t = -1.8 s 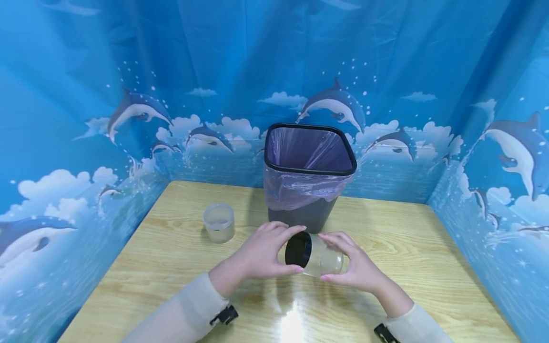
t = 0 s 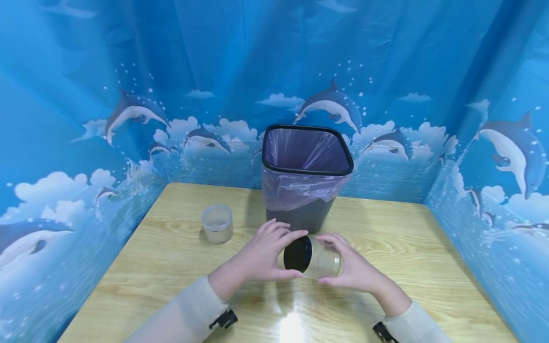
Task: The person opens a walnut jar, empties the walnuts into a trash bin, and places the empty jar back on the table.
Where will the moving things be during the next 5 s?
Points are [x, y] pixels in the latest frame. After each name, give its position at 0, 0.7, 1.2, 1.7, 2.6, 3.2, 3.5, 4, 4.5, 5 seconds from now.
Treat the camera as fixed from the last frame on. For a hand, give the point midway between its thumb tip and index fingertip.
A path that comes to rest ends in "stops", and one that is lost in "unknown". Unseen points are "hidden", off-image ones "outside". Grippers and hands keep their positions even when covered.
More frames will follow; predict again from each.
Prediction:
clear plastic jar: [323, 260] [323, 262] [324, 263] [327, 260] [349, 252] [357, 244] [360, 241] [364, 238] stops
black jar lid: [298, 254] [301, 254] [303, 253] [309, 248] [335, 235] [350, 224] [356, 221] [361, 219] stops
left hand: [304, 254] [308, 255] [309, 255] [305, 251] [301, 249] [296, 246] [294, 244] [287, 241] [280, 238] [272, 233]
right hand: [316, 259] [315, 259] [317, 260] [322, 257] [348, 247] [360, 237] [364, 234] [368, 232] stops

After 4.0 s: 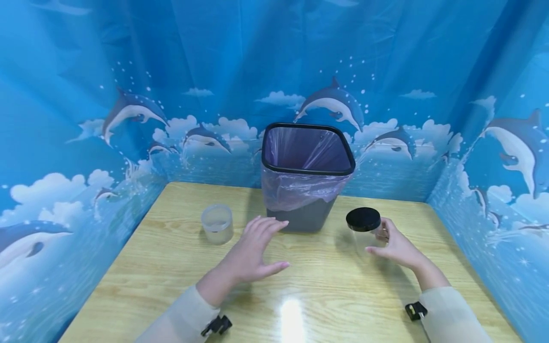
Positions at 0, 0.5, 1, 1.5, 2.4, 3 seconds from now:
left hand: [287, 243] [280, 239] [272, 234] [264, 229] [254, 223] unknown

